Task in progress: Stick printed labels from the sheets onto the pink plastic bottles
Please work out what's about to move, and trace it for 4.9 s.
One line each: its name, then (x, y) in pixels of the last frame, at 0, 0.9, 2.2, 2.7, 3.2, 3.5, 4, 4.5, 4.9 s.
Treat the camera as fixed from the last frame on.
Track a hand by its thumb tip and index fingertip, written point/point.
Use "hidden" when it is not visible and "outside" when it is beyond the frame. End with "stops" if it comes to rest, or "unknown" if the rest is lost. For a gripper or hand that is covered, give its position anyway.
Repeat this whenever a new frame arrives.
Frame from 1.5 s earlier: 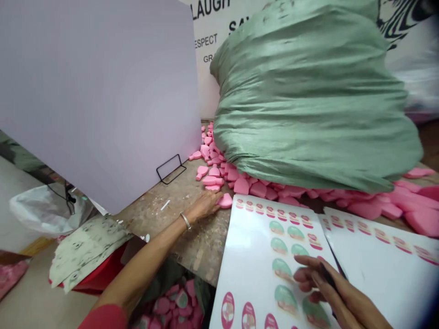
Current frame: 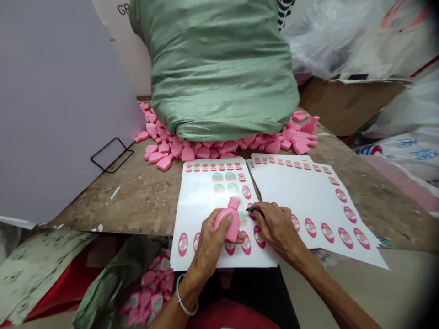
small black blade tool: (252, 211) (272, 215) (243, 212) (252, 179) (250, 182) (248, 185) (244, 190) (236, 214) (236, 212)
pink plastic bottle: (228, 222) (224, 216) (219, 215) (174, 211) (150, 193) stops
pink plastic bottle: hidden hidden hidden hidden hidden (230, 145) (203, 205) (208, 219) (207, 219)
left hand: (231, 212)/(232, 213) (222, 210)/(228, 211) (223, 214)/(224, 208) (176, 203)/(183, 208) (153, 189)/(144, 182) (193, 194)/(197, 195) (213, 202)/(215, 199) (213, 211)/(213, 209) (209, 211)/(213, 211)
right hand: (257, 211)/(253, 211) (254, 213)/(260, 214) (235, 211)/(235, 205) (235, 179)/(238, 175) unknown

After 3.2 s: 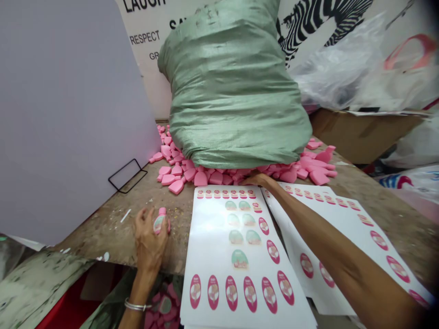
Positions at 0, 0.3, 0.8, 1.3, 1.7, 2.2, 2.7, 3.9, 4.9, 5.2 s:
small black blade tool: (271, 220) (270, 223) (267, 230) (256, 257) (256, 254) (257, 257) (260, 264) (254, 267) (224, 236) (218, 229)
pink plastic bottle: (161, 222) (156, 202) stops
pink plastic bottle: hidden (245, 174) (224, 251) (228, 267) (226, 268) (224, 267) (221, 262) (222, 269) (152, 228) (165, 234)
pink plastic bottle: hidden hidden hidden hidden hidden hidden hidden hidden (196, 183) (199, 228)
left hand: (166, 218)/(157, 210) (210, 230)/(213, 230) (232, 243)/(234, 239) (232, 253)/(230, 249) (228, 254)/(230, 251) (227, 253)/(229, 250) (222, 251)/(226, 248) (215, 255)/(229, 250) (162, 218)/(150, 211) (202, 226)/(205, 223)

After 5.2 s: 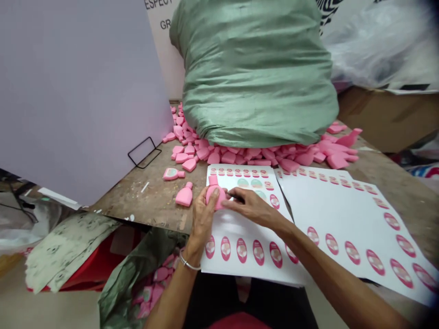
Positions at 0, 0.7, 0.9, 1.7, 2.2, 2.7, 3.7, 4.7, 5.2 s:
small black blade tool: (233, 196) (265, 208) (263, 207) (267, 214) (276, 203) (273, 162) (264, 177) (281, 205) (294, 213)
pink plastic bottle: (215, 195) (237, 212) (237, 211) (238, 211) (240, 214) (184, 197) (191, 196) stops
pink plastic bottle: hidden hidden hidden hidden hidden hidden (250, 179) (259, 213) (260, 213)
left hand: (220, 192)/(221, 191) (245, 204)/(243, 204) (245, 204)/(244, 204) (225, 200)/(243, 200) (257, 219)/(253, 208) (194, 193)/(181, 185) (249, 195)/(247, 193) (261, 200)/(263, 210) (248, 198)/(262, 203)
right hand: (226, 198)/(232, 201) (260, 205)/(262, 209) (256, 207)/(261, 209) (252, 211)/(248, 208) (250, 211)/(252, 195) (270, 162)/(269, 157) (250, 185)/(254, 179) (273, 205)/(279, 206) (275, 210)/(268, 206)

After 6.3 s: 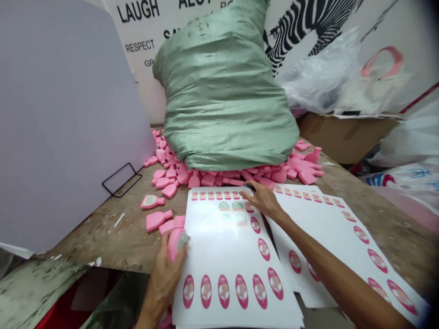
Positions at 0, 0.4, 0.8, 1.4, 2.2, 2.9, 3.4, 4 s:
small black blade tool: (250, 186) (243, 186) (255, 210) (255, 216) (266, 212) (256, 230) (249, 223) hidden
pink plastic bottle: (176, 243) (134, 254) stops
pink plastic bottle: hidden (227, 192) (224, 233) (234, 226) (232, 226) (231, 236) (230, 234) (165, 228)
left hand: (188, 240)/(183, 232) (204, 216)/(200, 209) (230, 220)/(231, 221) (239, 214)/(237, 219) (224, 210)/(233, 216) (216, 214)/(239, 217) (244, 237)/(241, 223) (172, 227)/(168, 222)
right hand: (241, 192)/(243, 185) (229, 186)/(232, 192) (251, 210)/(252, 210) (249, 215)/(252, 217) (253, 210)/(260, 212) (241, 229)/(238, 225) (240, 224)/(243, 214) (263, 186)/(273, 182)

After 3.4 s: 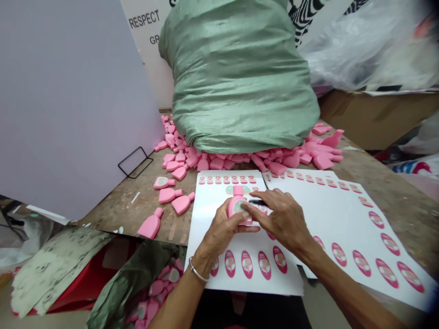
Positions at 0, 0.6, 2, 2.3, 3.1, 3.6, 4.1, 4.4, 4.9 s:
small black blade tool: (257, 202) hidden (244, 199) (256, 197) (243, 201) (271, 165) (287, 180) (261, 203) (242, 187)
pink plastic bottle: (239, 207) (176, 204) (169, 210) stops
pink plastic bottle: hidden (275, 167) (225, 207) (222, 207) (223, 207) (177, 211) (176, 195) stops
pink plastic bottle: hidden hidden (255, 162) (255, 162) (255, 162) (259, 160) (257, 181) (231, 225) (223, 194)
left hand: (252, 212)/(249, 201) (182, 204)/(178, 201) (227, 198)/(228, 202) (212, 195)/(225, 199) (230, 205)/(230, 200) (185, 206)/(181, 206) (213, 202)/(205, 184) (241, 219)/(243, 224) (229, 186)/(227, 191)
right hand: (248, 202)/(252, 194) (273, 170)/(284, 166) (238, 200)/(244, 200) (243, 197)/(245, 197) (234, 203)/(235, 193) (259, 170)/(265, 167) (270, 185)/(272, 185) (249, 203)/(249, 208) (241, 186)/(241, 189)

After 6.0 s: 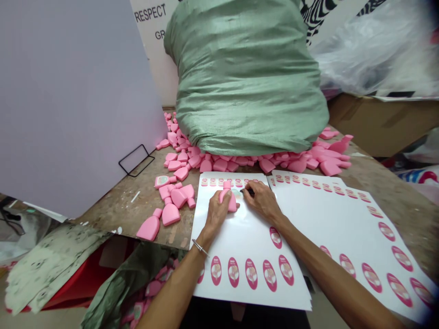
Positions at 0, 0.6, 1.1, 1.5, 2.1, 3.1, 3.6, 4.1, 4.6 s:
small black blade tool: (248, 190) (243, 190) (250, 191) (255, 199) (246, 202) (262, 187) (263, 187) (264, 187) (259, 192)
pink plastic bottle: (228, 198) (228, 199) (227, 198) (229, 204) (222, 209) (228, 210) (168, 194) stops
pink plastic bottle: hidden hidden hidden hidden (267, 164) (267, 164) (270, 165) (237, 198) (241, 195)
left hand: (232, 189)/(231, 194) (233, 189)/(231, 194) (231, 189)/(230, 193) (218, 188)/(232, 194) (226, 196)/(230, 196) (223, 216)/(225, 211) (204, 194)/(200, 187) (243, 187)/(240, 193) (247, 186)/(242, 193)
right hand: (246, 190)/(246, 193) (242, 190)/(245, 191) (242, 188)/(249, 190) (241, 197)/(238, 195) (234, 200)/(233, 197) (250, 189)/(253, 183) (263, 171)/(274, 168) (262, 186)/(261, 188) (253, 190)/(256, 195)

